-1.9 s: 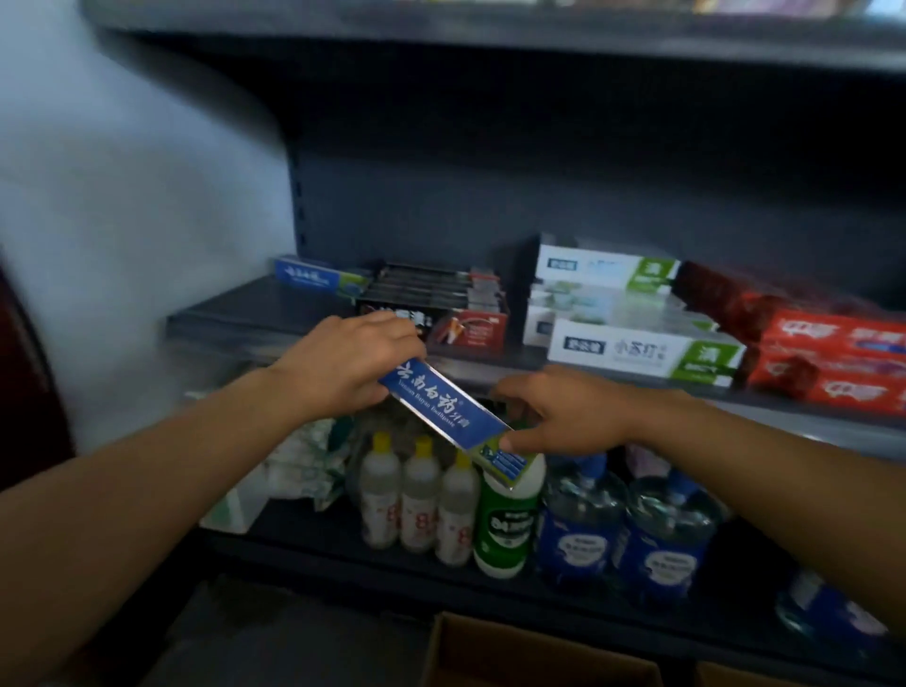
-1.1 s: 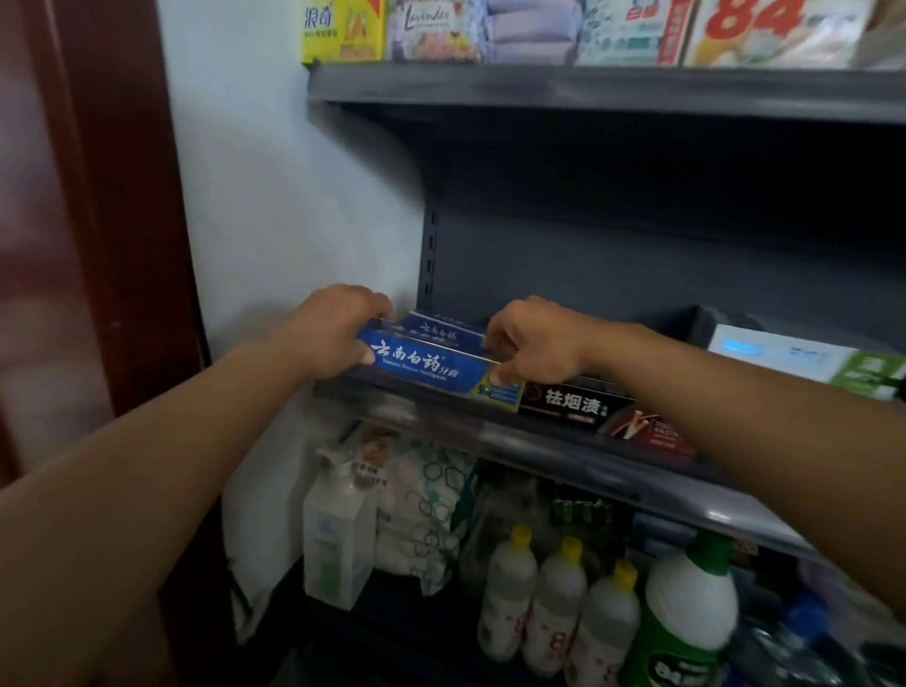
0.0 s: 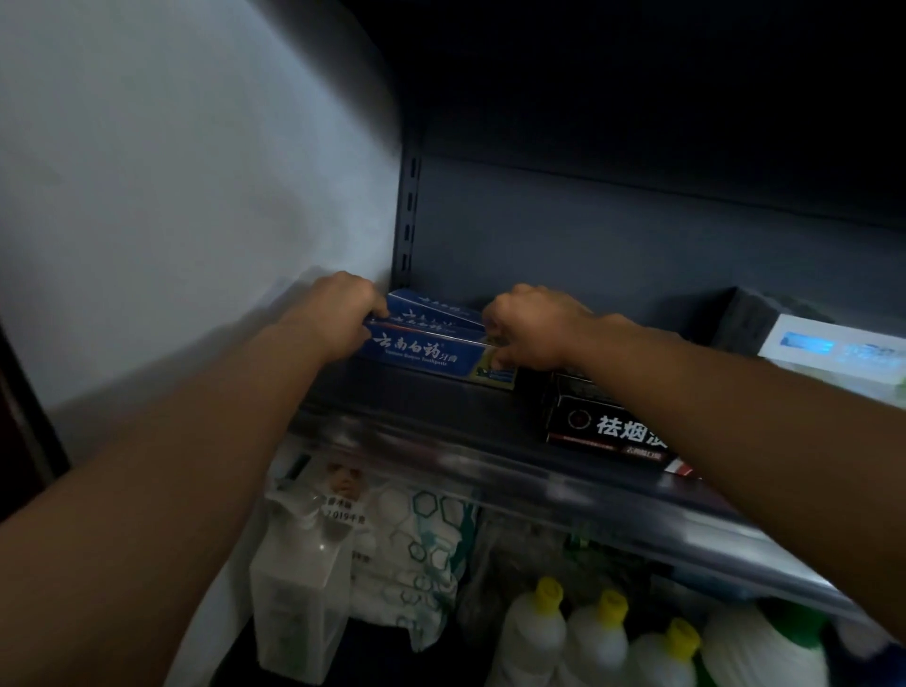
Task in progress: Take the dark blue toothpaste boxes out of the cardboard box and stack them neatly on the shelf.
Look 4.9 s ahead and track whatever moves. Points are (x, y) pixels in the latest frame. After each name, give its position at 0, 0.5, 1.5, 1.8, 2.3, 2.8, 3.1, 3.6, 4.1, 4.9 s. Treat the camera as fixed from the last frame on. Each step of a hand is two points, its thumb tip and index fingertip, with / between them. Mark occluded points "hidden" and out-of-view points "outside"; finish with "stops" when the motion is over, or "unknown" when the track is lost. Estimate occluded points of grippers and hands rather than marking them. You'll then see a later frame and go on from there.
dark blue toothpaste box: (436, 353) (437, 349) (463, 351) stops
dark blue toothpaste box: outside outside outside outside outside outside outside outside outside (578, 438)
left hand: (366, 327)/(386, 305) (373, 329)/(389, 312) outside outside outside outside outside outside outside (451, 420)/(483, 313)
right hand: (489, 359)/(492, 329) (497, 344)/(492, 323) outside outside outside outside outside outside outside (632, 459)/(614, 410)

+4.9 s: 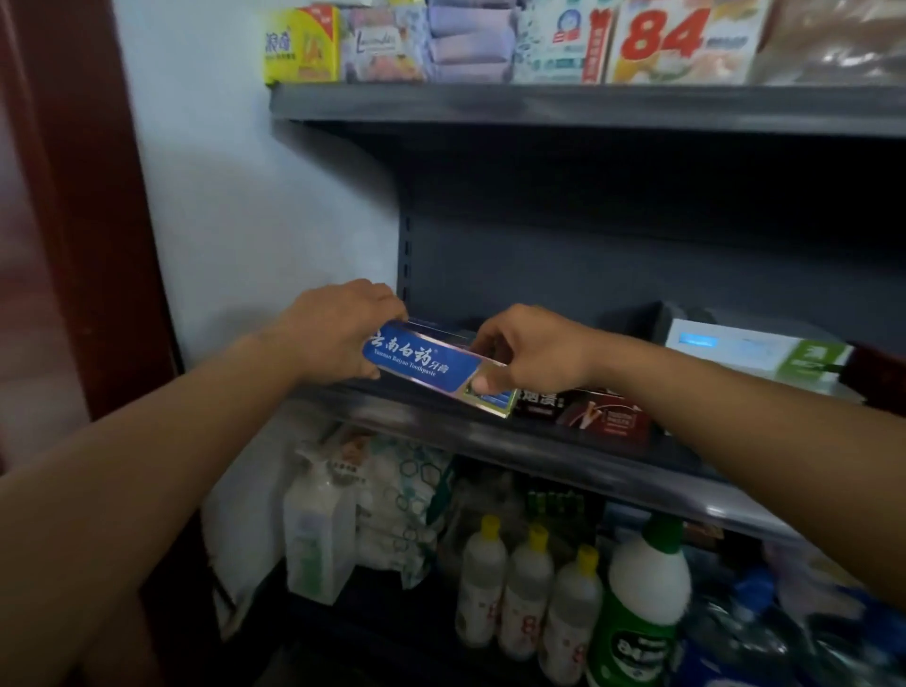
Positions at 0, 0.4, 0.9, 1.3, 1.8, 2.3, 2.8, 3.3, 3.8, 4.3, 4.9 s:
dark blue toothpaste box: (439, 368) (409, 331) (408, 365) (413, 359) stops
dark blue toothpaste box: outside outside outside outside outside outside outside outside outside outside (704, 685)
left hand: (386, 369)/(407, 312) (354, 345)/(374, 303) (361, 353)/(384, 334) (368, 347)/(390, 332) (430, 336)/(453, 299) (699, 538)/(730, 495) outside outside outside outside (622, 632)/(641, 593)
right hand: (472, 381)/(474, 361) (440, 340)/(439, 311) (441, 374)/(439, 340) (448, 364)/(444, 342) (489, 343)/(487, 312) (784, 564)/(757, 492) outside outside outside outside (743, 673)/(699, 574)

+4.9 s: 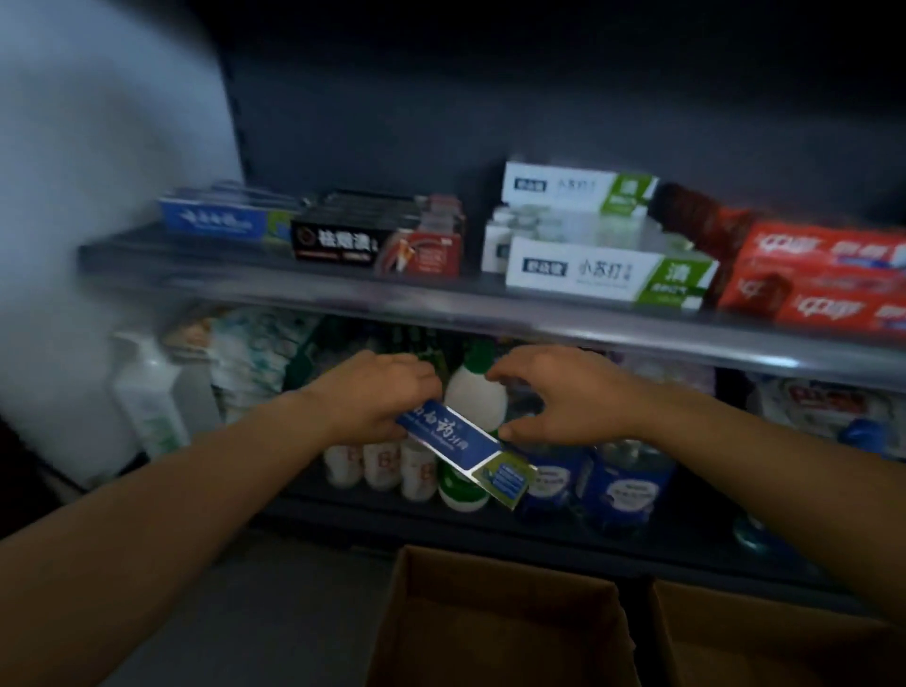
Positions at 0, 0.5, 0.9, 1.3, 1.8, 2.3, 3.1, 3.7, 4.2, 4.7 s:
dark blue toothpaste box: (464, 449) (282, 239) (173, 168) (170, 142) (179, 177) (189, 227) (200, 238) stops
left hand: (416, 429)/(438, 399) (221, 257)/(236, 212) (121, 214)/(112, 154) (120, 178)/(112, 116) (117, 165)/(150, 133) (137, 210)/(164, 187) (180, 197)/(203, 166) (228, 167)/(248, 131) (159, 164)/(183, 127) (157, 180)/(190, 153)
right hand: (492, 433)/(478, 371) (332, 263)/(331, 207) (209, 179)/(223, 133) (201, 147)/(210, 126) (212, 181)/(218, 150) (212, 221)/(224, 200) (229, 196)/(238, 169) (322, 153)/(310, 111) (271, 162)/(264, 116) (246, 176)/(256, 149)

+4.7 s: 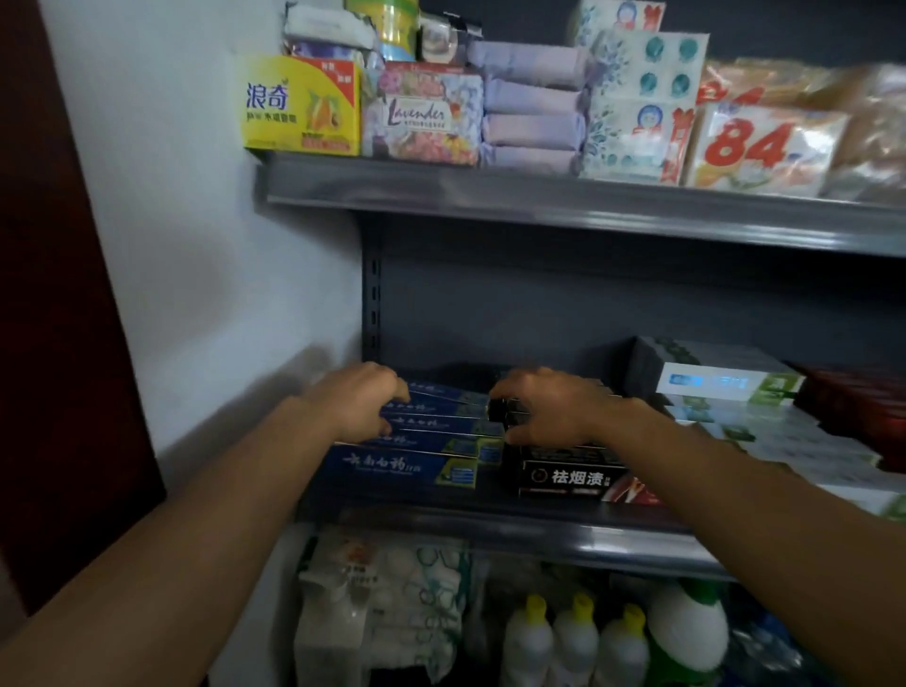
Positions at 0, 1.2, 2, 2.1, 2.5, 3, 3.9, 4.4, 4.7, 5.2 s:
dark blue toothpaste box: (432, 424) (428, 426) (415, 426) stops
left hand: (391, 428)/(411, 390) (381, 423)/(386, 423) (351, 420)/(366, 421) (351, 422)/(365, 421) (354, 426)/(364, 420) (358, 429)/(365, 420) (347, 396)/(356, 401) (359, 407)/(370, 403) stops
right hand: (500, 432)/(490, 393) (495, 445)/(485, 430) (482, 432)/(464, 428) (475, 435)/(470, 432) (475, 443)/(469, 432) (475, 447)/(467, 439) (480, 403)/(467, 396) (489, 411)/(475, 415) (485, 417)/(470, 422) (485, 417)/(467, 422)

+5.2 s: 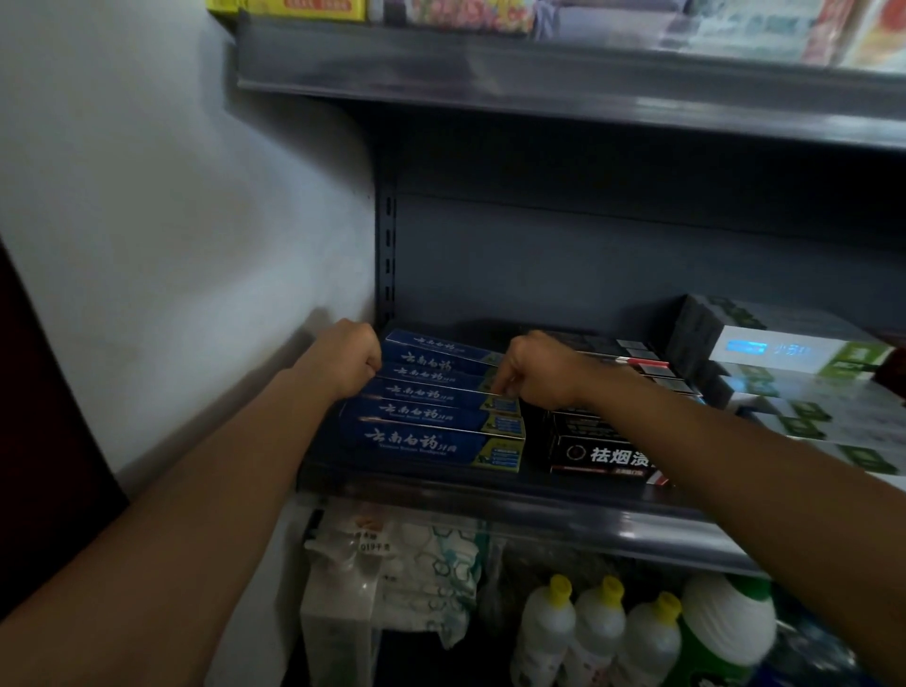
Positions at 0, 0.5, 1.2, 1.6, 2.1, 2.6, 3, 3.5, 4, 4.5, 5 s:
dark blue toothpaste box: (444, 348) (450, 347) (446, 355) (444, 361) (442, 362) (443, 361) (457, 365) stops
left hand: (368, 365)/(378, 366) (389, 334)/(407, 324) (383, 340)/(399, 341) (378, 348)/(393, 349) (362, 358)/(378, 356) (365, 359)/(379, 359) (406, 380)/(415, 360) (389, 418)/(404, 387) (430, 405)/(430, 375) (590, 441)/(595, 407) (585, 440)/(592, 421)
right hand: (514, 382)/(492, 386) (510, 359)/(502, 361) (506, 364)/(488, 357) (508, 370)/(488, 363) (521, 381)/(504, 372) (526, 382)/(503, 377) (500, 410)/(499, 390) (523, 436)/(503, 394) (552, 423)/(529, 377) (747, 455)/(711, 409) (738, 463)/(706, 424)

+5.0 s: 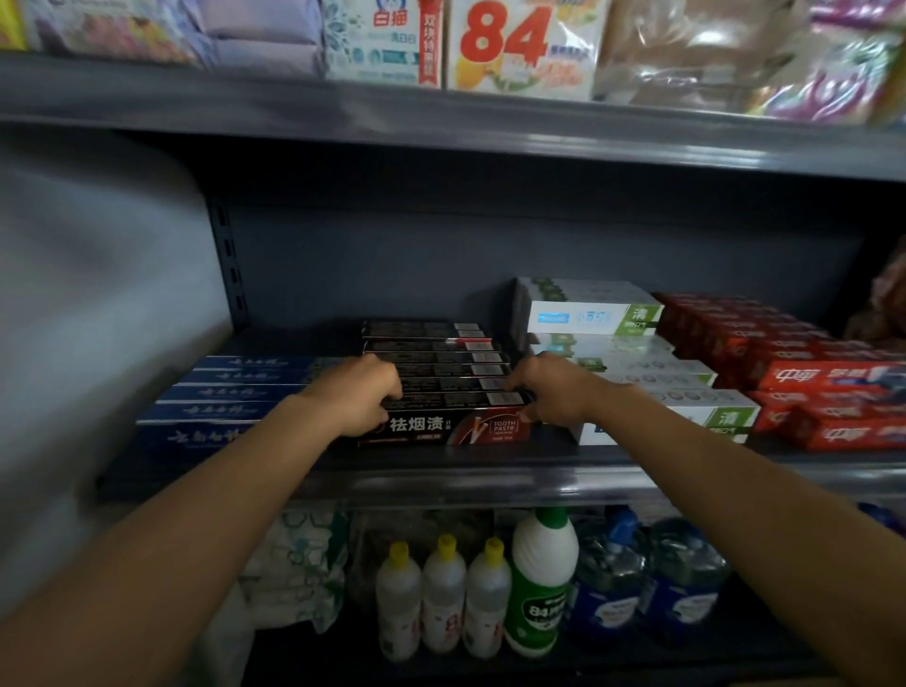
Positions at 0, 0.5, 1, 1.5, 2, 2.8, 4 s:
left hand: (385, 414)/(398, 397) (370, 421)/(387, 388) (370, 419)/(374, 404) (350, 356)/(359, 366) (352, 357)/(361, 365) (357, 349)/(362, 351) (401, 408)/(403, 385)
right hand: (519, 415)/(500, 387) (513, 420)/(495, 386) (513, 418)/(493, 387) (512, 360)/(506, 359) (504, 359)/(498, 360) (493, 342)/(491, 344) (495, 395)/(478, 384)

